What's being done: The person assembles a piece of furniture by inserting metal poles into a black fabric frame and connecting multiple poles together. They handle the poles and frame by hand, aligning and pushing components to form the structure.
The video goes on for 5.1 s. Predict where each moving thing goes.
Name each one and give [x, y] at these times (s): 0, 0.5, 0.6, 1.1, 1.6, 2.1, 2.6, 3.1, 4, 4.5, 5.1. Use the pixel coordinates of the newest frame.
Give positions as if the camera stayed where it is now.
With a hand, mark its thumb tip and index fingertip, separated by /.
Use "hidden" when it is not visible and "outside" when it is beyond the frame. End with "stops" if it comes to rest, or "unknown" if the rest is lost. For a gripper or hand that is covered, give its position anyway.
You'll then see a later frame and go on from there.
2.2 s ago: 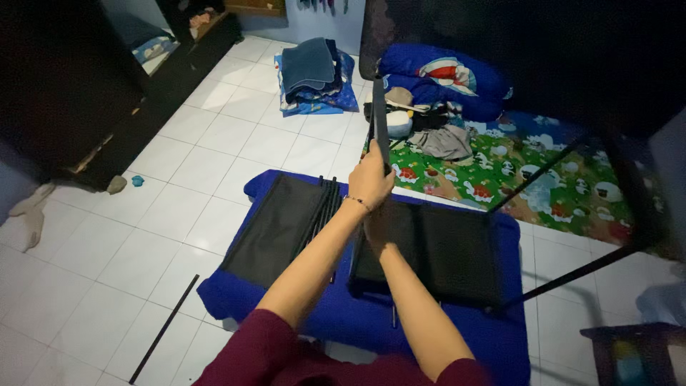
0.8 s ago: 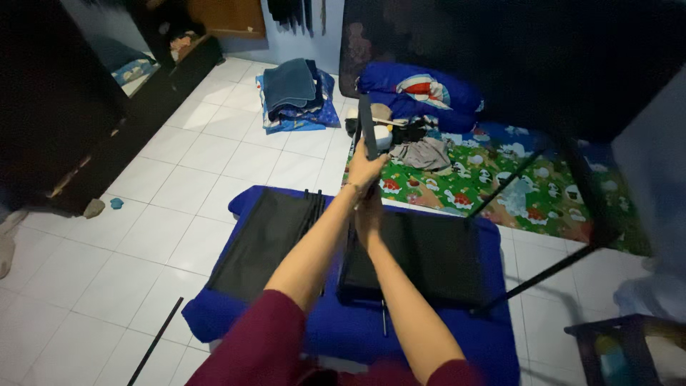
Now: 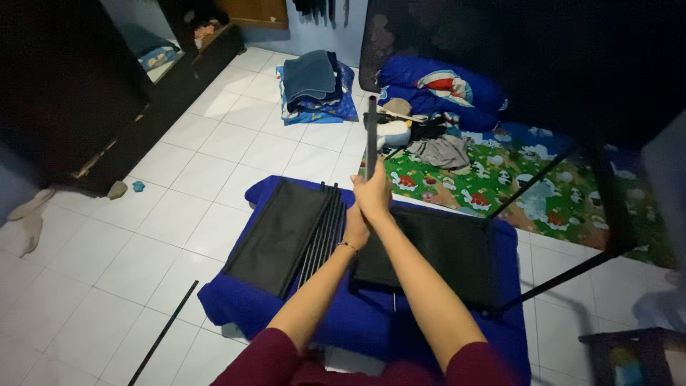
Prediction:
black plastic connector bar: [371, 139] [368, 145] [374, 142] [383, 140] [357, 145] [387, 125] [384, 152] [391, 184] [398, 195] [402, 202] hidden
left hand: [375, 204]/[374, 191] [391, 210]/[386, 199] [388, 212]/[389, 199] [373, 205]/[362, 193] [377, 213]/[379, 205] [384, 214]/[376, 223] [373, 221]/[374, 202] [372, 149]/[383, 159] [390, 145]/[393, 141] [393, 142]/[396, 139] [394, 137]/[398, 134]
right hand: [354, 175]/[373, 157] [366, 184]/[381, 156] [369, 185]/[371, 164] [361, 171]/[382, 154] [357, 176]/[356, 158] [372, 142]/[380, 138] [369, 176]/[385, 165] [378, 135]/[392, 131] [388, 137]/[398, 126] [391, 130]/[399, 139] [393, 141]/[404, 139]

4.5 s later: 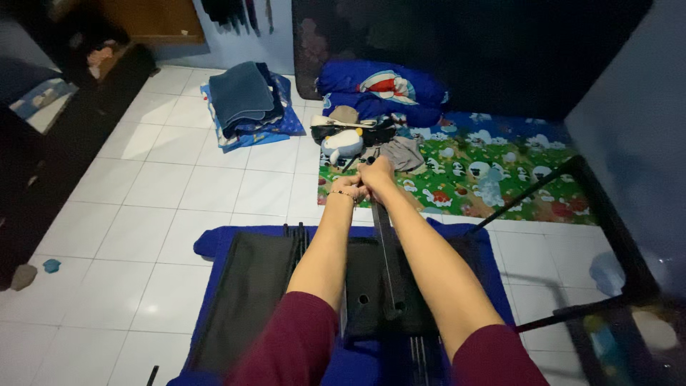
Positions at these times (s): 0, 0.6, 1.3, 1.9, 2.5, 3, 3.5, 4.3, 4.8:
black plastic connector bar: [387, 244] hidden hidden hidden hidden hidden [379, 243] [305, 289] [330, 307]
left hand: [360, 172]/[363, 168] [361, 166]/[365, 161] [359, 162]/[365, 158] [358, 164]/[365, 160] [354, 168]/[363, 164] [353, 167]/[362, 165] [331, 175]/[356, 187] [314, 307]/[296, 301] [311, 312]/[295, 301]
right hand: [360, 165]/[370, 172] [366, 179]/[377, 173] [364, 190]/[373, 187] [360, 195]/[373, 191] [365, 205]/[373, 196] [356, 186]/[363, 172] [352, 149]/[356, 159] [335, 297]/[331, 290] [359, 279]/[350, 277]

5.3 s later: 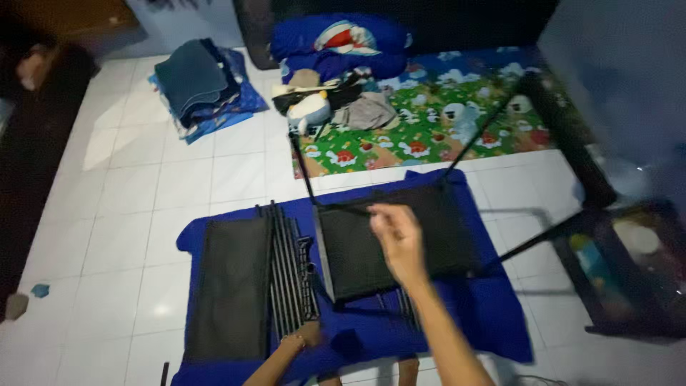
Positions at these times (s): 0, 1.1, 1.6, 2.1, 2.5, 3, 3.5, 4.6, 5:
black plastic connector bar: [571, 139] [520, 140] [524, 144] [525, 145] [529, 145] [527, 145] [529, 144] [530, 138] [537, 144]
left hand: [328, 335]/[325, 322] [545, 191]/[523, 185] [553, 206]/[530, 181] [545, 195]/[529, 195] [555, 197]/[540, 183] [550, 196]/[532, 188] [562, 206]/[543, 192] [551, 193]/[523, 172] [564, 204]/[545, 182]
right hand: [379, 220]/[376, 213] [496, 205]/[495, 193] [482, 201]/[478, 187] [494, 212]/[495, 199] [491, 193]/[493, 181] [496, 212]/[501, 198] [492, 207]/[492, 191] [496, 186]/[501, 190] [501, 186]/[492, 176]

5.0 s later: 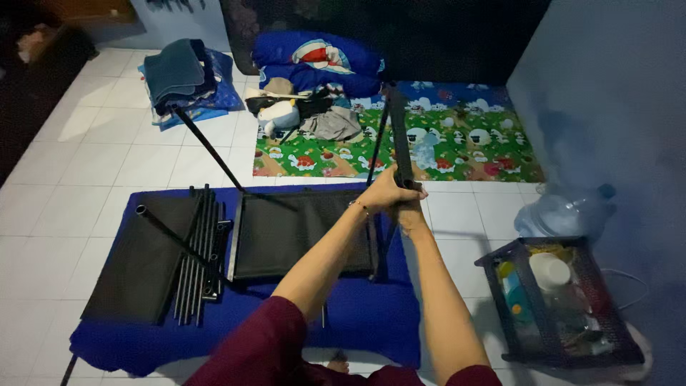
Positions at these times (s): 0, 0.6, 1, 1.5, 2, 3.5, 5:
black plastic connector bar: [401, 137] [409, 114] [403, 136] [409, 149] [412, 178] [452, 169] [468, 102]
black fabric shelf frame with poles: [303, 234] [307, 231] [305, 235] [306, 231] [303, 223] [304, 216] [307, 232]
left hand: [421, 194]/[413, 175] [417, 164]/[412, 161] [426, 186]/[413, 173] [389, 196]/[401, 173] [393, 128]/[388, 112] [398, 135]/[400, 136] [390, 128]/[390, 133]
right hand: [394, 182]/[390, 174] [400, 193]/[403, 193] [401, 186]/[403, 179] [416, 210]/[405, 200] [394, 106]/[407, 105] [377, 120]/[378, 113] [386, 90]/[391, 79]

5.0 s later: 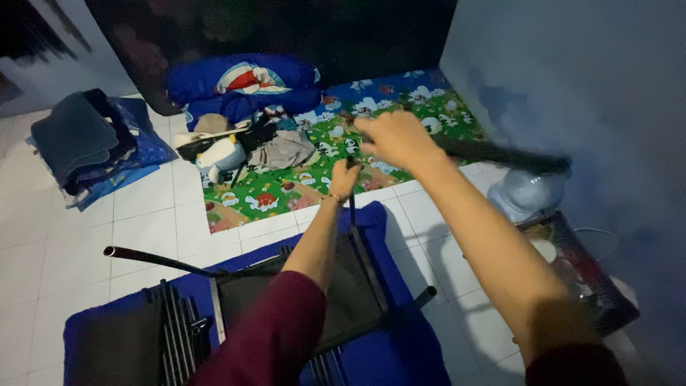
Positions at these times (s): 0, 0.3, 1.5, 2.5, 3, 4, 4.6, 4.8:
black plastic connector bar: [466, 148] [434, 177] [220, 375] outside [177, 378] outside stops
left hand: [360, 166]/[361, 169] [368, 164]/[359, 153] outside/[207, 380] outside [172, 382]/[159, 367] outside/[213, 377] [293, 372]/[276, 341] [305, 379]/[287, 347]
right hand: [363, 149]/[365, 134] [335, 142]/[343, 121] [212, 327]/[213, 308] outside outside [250, 365]/[248, 338] [373, 328]/[378, 298] [383, 334]/[386, 304]

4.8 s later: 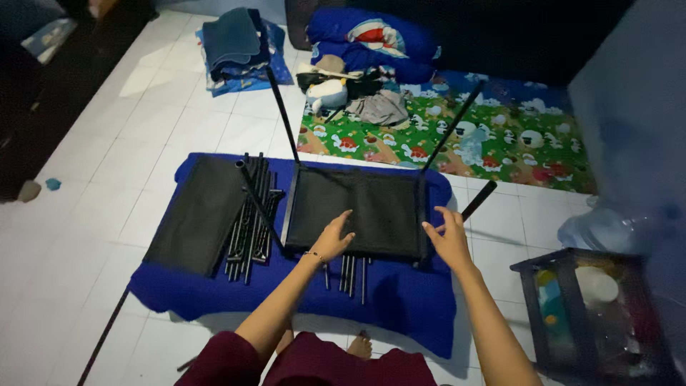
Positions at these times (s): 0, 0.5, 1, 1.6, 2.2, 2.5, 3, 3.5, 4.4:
left hand: [353, 235]/[349, 210] [310, 249]/[302, 228] [252, 258]/[242, 240] [240, 259]/[235, 242] [278, 231]/[278, 210] [287, 225]/[297, 217] [294, 252]/[297, 234] [304, 236]/[304, 231] [304, 234]/[302, 226]
right hand: [425, 225]/[437, 208] [373, 230]/[378, 211] [299, 230]/[301, 215] [264, 233]/[271, 217] [260, 196]/[262, 195] [262, 178]/[263, 176] [265, 209]/[265, 209] [280, 240]/[282, 242] [274, 242]/[282, 244]

